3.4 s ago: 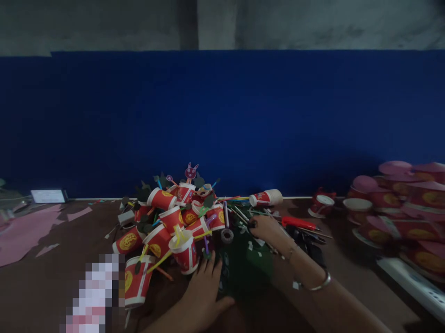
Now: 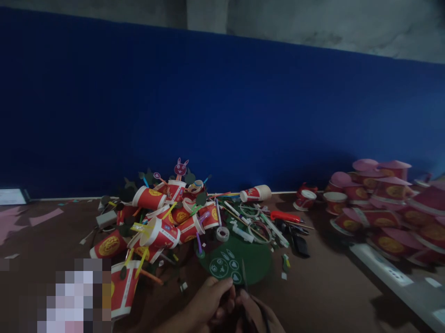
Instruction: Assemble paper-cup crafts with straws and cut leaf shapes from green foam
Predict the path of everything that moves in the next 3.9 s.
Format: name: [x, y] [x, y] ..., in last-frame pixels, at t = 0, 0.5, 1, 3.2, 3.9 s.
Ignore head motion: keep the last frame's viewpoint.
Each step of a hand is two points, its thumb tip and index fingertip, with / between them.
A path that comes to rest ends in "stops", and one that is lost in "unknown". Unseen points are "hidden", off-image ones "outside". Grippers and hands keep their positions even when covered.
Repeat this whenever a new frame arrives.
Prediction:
black-handled scissors: hidden hidden [251, 285] [250, 257] [248, 253]
large green foam sheet: [238, 262] [238, 262] [238, 261] [232, 262] [233, 272]

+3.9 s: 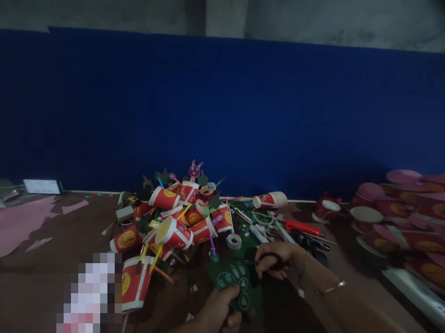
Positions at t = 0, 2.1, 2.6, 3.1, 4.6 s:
black-handled scissors: [260, 263] [250, 253] [249, 252] [246, 250] [240, 251]
large green foam sheet: [243, 281] [250, 287] [251, 287] [253, 287] [256, 290]
left hand: [240, 282]/[244, 301] [231, 275]/[232, 293] [231, 278]/[232, 293] [231, 275]/[231, 293] [229, 275]/[233, 278]
right hand: [258, 269]/[258, 279] [257, 266]/[249, 269] [254, 267]/[247, 270] [250, 267]/[249, 266] [248, 269]/[239, 270]

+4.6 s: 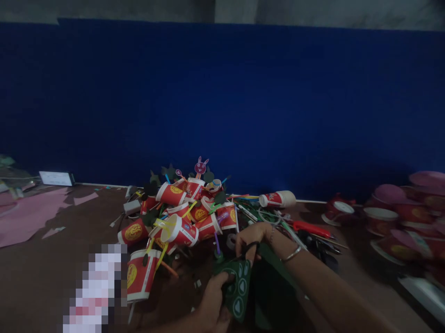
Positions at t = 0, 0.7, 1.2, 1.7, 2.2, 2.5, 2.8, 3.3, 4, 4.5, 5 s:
black-handled scissors: [246, 250] [258, 241] [267, 235] [264, 241] [246, 251] [244, 253] stops
large green foam sheet: [263, 290] [269, 296] [291, 268] stops
green foam piece with face and heart drawings: hidden hidden [232, 239] [234, 229] [228, 221] [229, 221] [229, 220] stops
left hand: [234, 273]/[238, 276] [242, 278]/[240, 274] [244, 243]/[236, 242] [239, 241]/[233, 240] [226, 231]/[222, 231] [228, 231]/[219, 231] [229, 231]/[222, 244] [229, 231]/[223, 244] [228, 230]/[221, 241] stops

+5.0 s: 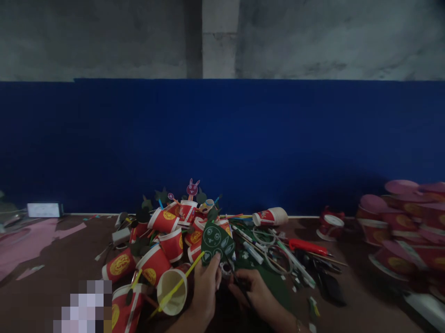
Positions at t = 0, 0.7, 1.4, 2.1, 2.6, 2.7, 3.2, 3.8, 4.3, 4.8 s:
green foam piece with face and heart drawings: [217, 240] [217, 241] [222, 248] [225, 249] [227, 250] [227, 251] [227, 251] [227, 255] stops
left hand: [219, 253]/[212, 267] [218, 252]/[212, 266] [216, 252]/[213, 260] [219, 254]/[216, 261] [223, 256]/[219, 271] [223, 256]/[220, 271] [223, 256]/[223, 254] [222, 257]/[220, 253] [222, 258]/[222, 256] [223, 259]/[223, 256]

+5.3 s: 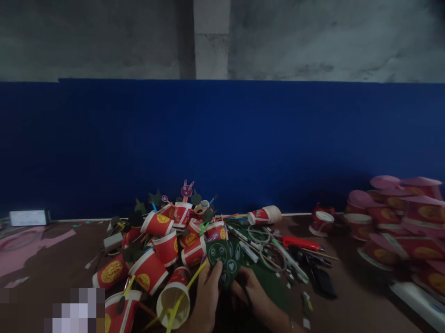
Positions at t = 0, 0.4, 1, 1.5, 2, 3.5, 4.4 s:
black-handled scissors: [239, 279] [241, 281] [241, 283] [242, 273] [245, 256] [234, 269] [234, 267]
green foam piece with face and heart drawings: [223, 260] [225, 261] [223, 263] [219, 276] hidden hidden hidden
small green foam leaf cutout: hidden hidden hidden hidden [222, 265] [222, 252] [222, 252]
left hand: [220, 261]/[221, 257] [223, 262]/[223, 257] [222, 267]/[222, 262] [217, 265]/[217, 259] [232, 272]/[233, 286] [219, 260]/[218, 267] [220, 260]/[217, 269]
right hand: [222, 285]/[222, 282] [221, 285]/[220, 278] [223, 289]/[219, 285] [230, 278]/[232, 279] [243, 265]/[241, 252] [226, 278]/[226, 282] [224, 276]/[228, 284]

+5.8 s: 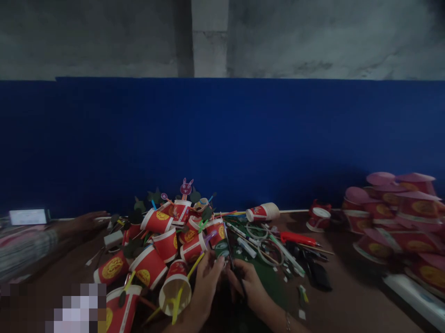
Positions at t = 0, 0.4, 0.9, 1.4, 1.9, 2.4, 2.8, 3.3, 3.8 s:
black-handled scissors: [232, 262] [230, 267] [231, 267] [232, 265] [231, 269] stops
left hand: [224, 258]/[223, 258] [218, 254]/[217, 253] [220, 256]/[219, 256] [220, 256]/[219, 257] [221, 258]/[220, 260] [219, 257]/[217, 266] [220, 258]/[217, 268] stops
right hand: [221, 273]/[226, 278] [219, 276]/[225, 281] [221, 275]/[225, 280] [221, 274]/[225, 281] [220, 281]/[224, 285] [220, 281]/[225, 286] [223, 282]/[225, 285] stops

